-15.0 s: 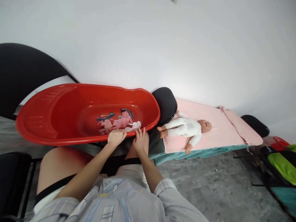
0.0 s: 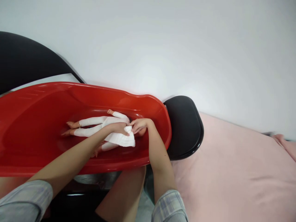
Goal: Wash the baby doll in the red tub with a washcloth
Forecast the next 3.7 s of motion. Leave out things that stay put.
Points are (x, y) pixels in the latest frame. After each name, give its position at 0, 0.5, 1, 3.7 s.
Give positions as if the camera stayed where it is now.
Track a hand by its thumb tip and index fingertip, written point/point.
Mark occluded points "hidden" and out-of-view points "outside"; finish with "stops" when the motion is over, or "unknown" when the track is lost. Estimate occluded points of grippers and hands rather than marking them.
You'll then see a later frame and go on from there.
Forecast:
white washcloth: (123, 138) (122, 123) (126, 127) (121, 141)
left hand: (129, 131)/(128, 126) (125, 116)/(118, 114) (128, 125)/(132, 122) (125, 137)/(128, 134)

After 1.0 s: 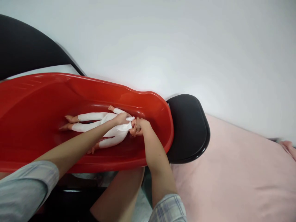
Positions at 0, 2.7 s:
white washcloth: (127, 124) (120, 138)
left hand: (128, 122)/(132, 119) (125, 135)/(129, 132)
right hand: (135, 135)/(133, 121) (134, 135)/(134, 113)

